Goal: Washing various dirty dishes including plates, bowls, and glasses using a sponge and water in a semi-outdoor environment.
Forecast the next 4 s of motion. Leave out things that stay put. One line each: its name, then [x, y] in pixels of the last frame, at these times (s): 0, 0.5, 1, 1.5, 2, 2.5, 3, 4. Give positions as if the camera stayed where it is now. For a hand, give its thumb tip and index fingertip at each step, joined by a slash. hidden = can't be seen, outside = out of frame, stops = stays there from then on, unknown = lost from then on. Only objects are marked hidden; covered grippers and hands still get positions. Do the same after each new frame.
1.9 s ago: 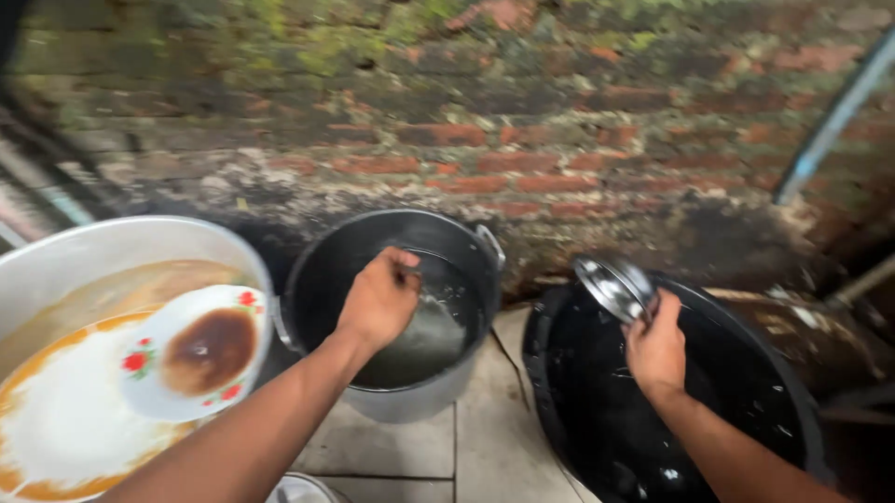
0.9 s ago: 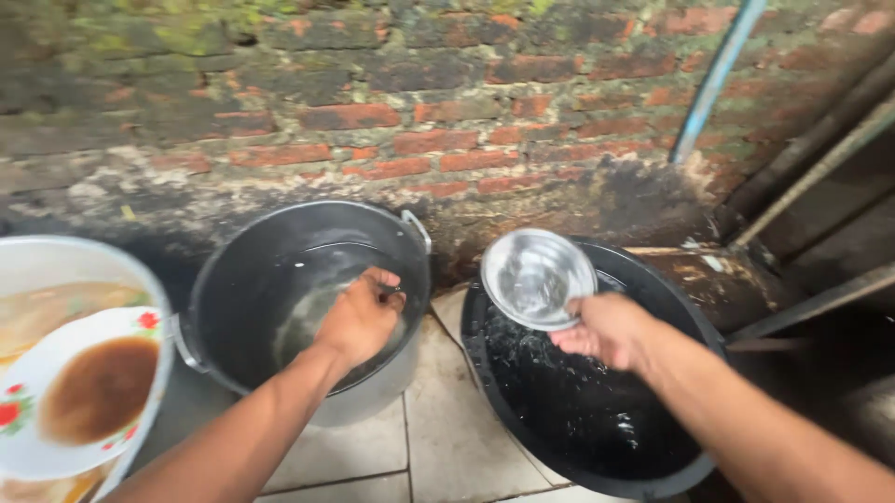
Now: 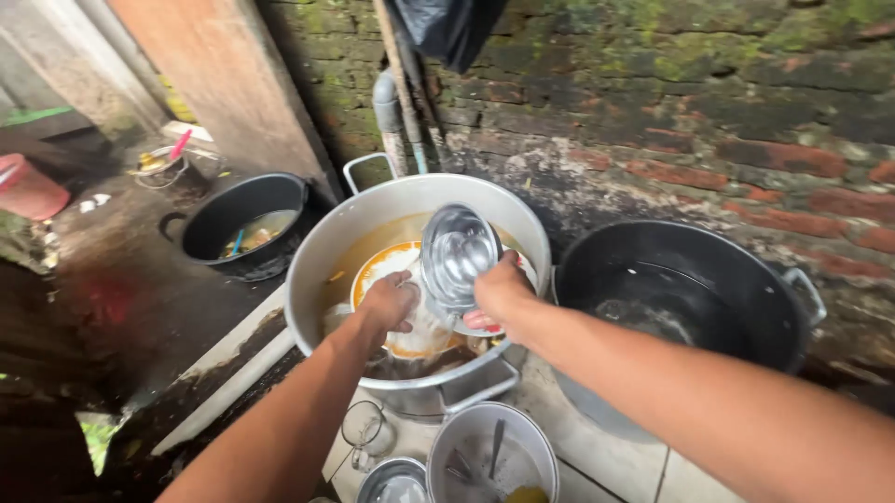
small stainless steel bowl: [459, 258] [537, 220] outside outside outside [545, 259] [397, 268] outside
left hand: [416, 292]/[415, 279] [448, 281]/[446, 274] [583, 286]/[584, 283] [845, 426]/[822, 411] [758, 328]/[740, 325] [478, 249]/[491, 262] [379, 289]/[360, 265] [359, 502]/outside
right hand: [487, 280]/[493, 262] [591, 243]/[588, 200] outside outside outside [584, 279]/[569, 292] [449, 272]/[439, 254] [426, 342]/[443, 324]

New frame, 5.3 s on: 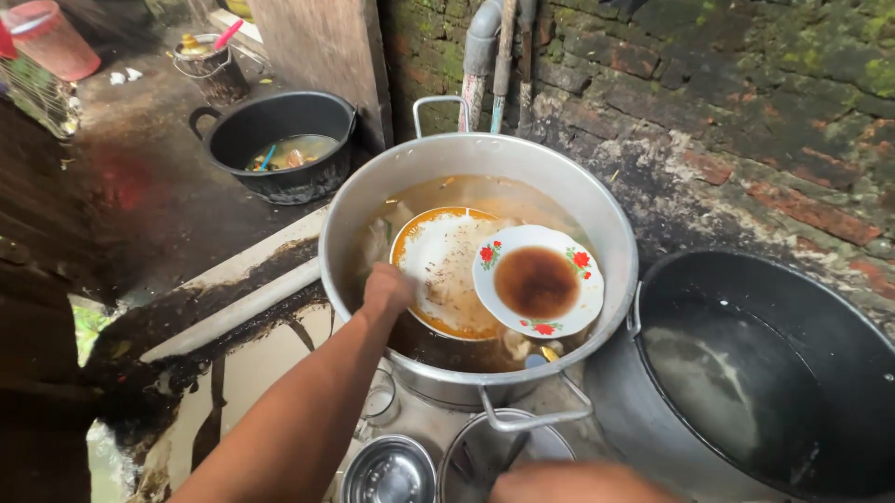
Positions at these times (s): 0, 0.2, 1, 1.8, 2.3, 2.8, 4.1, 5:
white plate with orange patterned rim: [450, 271] [449, 275] [437, 255] [401, 256] [460, 291] [465, 301] [442, 276] [442, 250]
yellow and green sponge: hidden hidden hidden [513, 419] [459, 194] [479, 215] [450, 294] [588, 223]
left hand: [416, 280]/[397, 277] [422, 286]/[400, 283] [404, 240]/[401, 225] [338, 208]/[349, 210] [351, 230]/[389, 228] [371, 243]/[404, 247] [318, 232]/[363, 226] [298, 229]/[350, 233]

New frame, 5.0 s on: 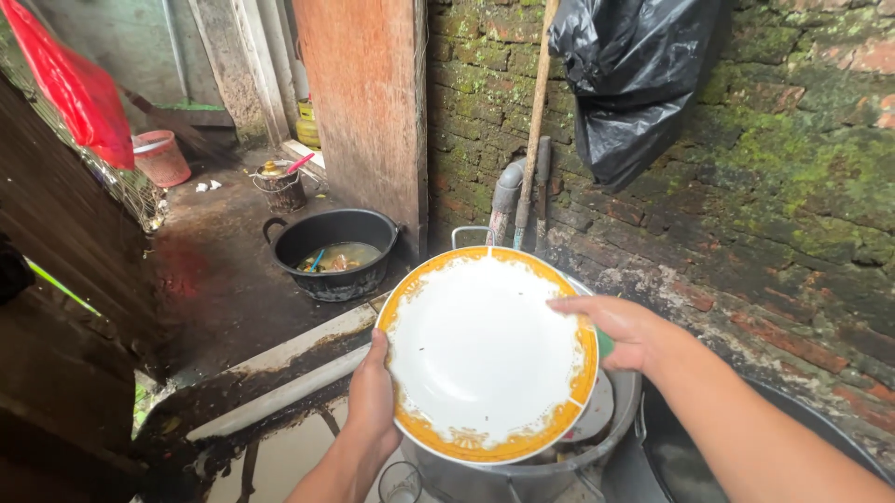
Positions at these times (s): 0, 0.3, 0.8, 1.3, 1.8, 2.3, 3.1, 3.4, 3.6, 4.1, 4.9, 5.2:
white plate with orange patterned rim: [487, 354] [499, 337] [449, 345] [443, 355] [455, 376] [449, 378] [454, 383] [465, 383] [476, 384] [482, 386] [498, 383] [496, 359]
yellow and green sponge: [601, 340] [529, 274] [483, 420] outside outside outside outside outside outside [585, 484] [492, 269] [457, 370]
left hand: [379, 329]/[412, 334] [438, 295]/[443, 297] [396, 326]/[411, 322] [384, 335]/[402, 329] [399, 344]/[418, 342] [393, 346]/[413, 339] [397, 348]/[419, 341] [408, 349]/[428, 343] [417, 348]/[439, 345] [406, 347]/[434, 351] [427, 337]/[450, 352] [416, 337]/[440, 347]
right hand: [549, 305]/[536, 312] [517, 308]/[516, 283] [476, 450]/[463, 398] outside outside outside outside outside outside [570, 483]/[564, 482] [491, 301]/[483, 270] [444, 395]/[440, 346]

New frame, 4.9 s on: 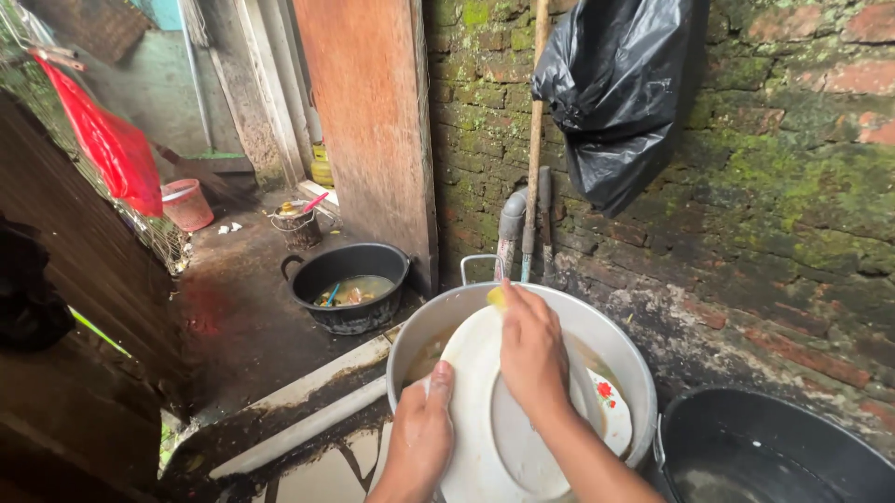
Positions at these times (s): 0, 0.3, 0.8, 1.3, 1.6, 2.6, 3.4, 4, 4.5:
white plate with orange patterned rim: [510, 408] [507, 385] [509, 394] [484, 387] [501, 415] [472, 381] [474, 399] [522, 426] [530, 434]
yellow and green sponge: [498, 298] [470, 396] [468, 331] [481, 440] [495, 318] [557, 426] [492, 425] [431, 389] [460, 368]
left hand: [440, 364]/[463, 379] [429, 366]/[453, 374] [433, 369]/[457, 371] [389, 360]/[427, 364] [411, 367]/[448, 376] [382, 353]/[407, 355] [373, 368]/[411, 375] [414, 383]/[450, 392] [426, 388]/[457, 391]
right hand: [499, 328]/[489, 298] [459, 421]/[452, 373] [488, 344]/[485, 316] [480, 464]/[461, 426] [491, 348]/[483, 328] [543, 434]/[566, 405] [510, 436]/[496, 402] [462, 417]/[445, 376] [467, 395]/[461, 365]

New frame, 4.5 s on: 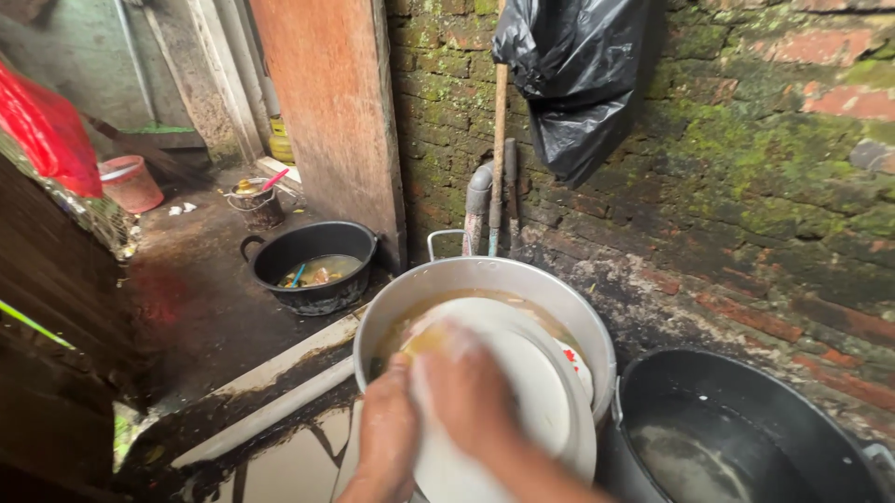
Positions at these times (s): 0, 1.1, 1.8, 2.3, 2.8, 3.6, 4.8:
white plate with orange patterned rim: [496, 402] [466, 388] [474, 413] [467, 398] [517, 424] outside outside
yellow and green sponge: [427, 342] [446, 440] [455, 442] [466, 456] [490, 463] outside outside
left hand: [393, 364]/[424, 365] [346, 351]/[412, 343] [364, 388]/[408, 379] [372, 377]/[414, 375] [421, 377]/[458, 385] outside outside
right hand: [434, 368]/[428, 340] [480, 458]/[441, 433] [460, 454]/[448, 399] [482, 482]/[448, 433] [513, 484]/[486, 445] outside outside

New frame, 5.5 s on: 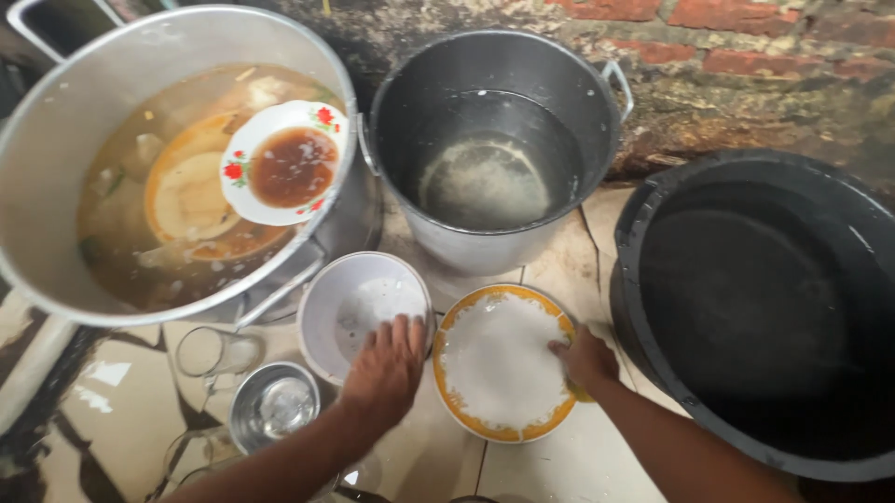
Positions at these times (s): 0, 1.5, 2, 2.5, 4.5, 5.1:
white plate with orange patterned rim: [505, 362] hidden [452, 343] [452, 343] hidden hidden
yellow and green sponge: [578, 387] hidden [387, 412] outside hidden hidden
small white plastic soap bucket: [365, 319] [272, 459] [272, 459] [272, 459] hidden hidden

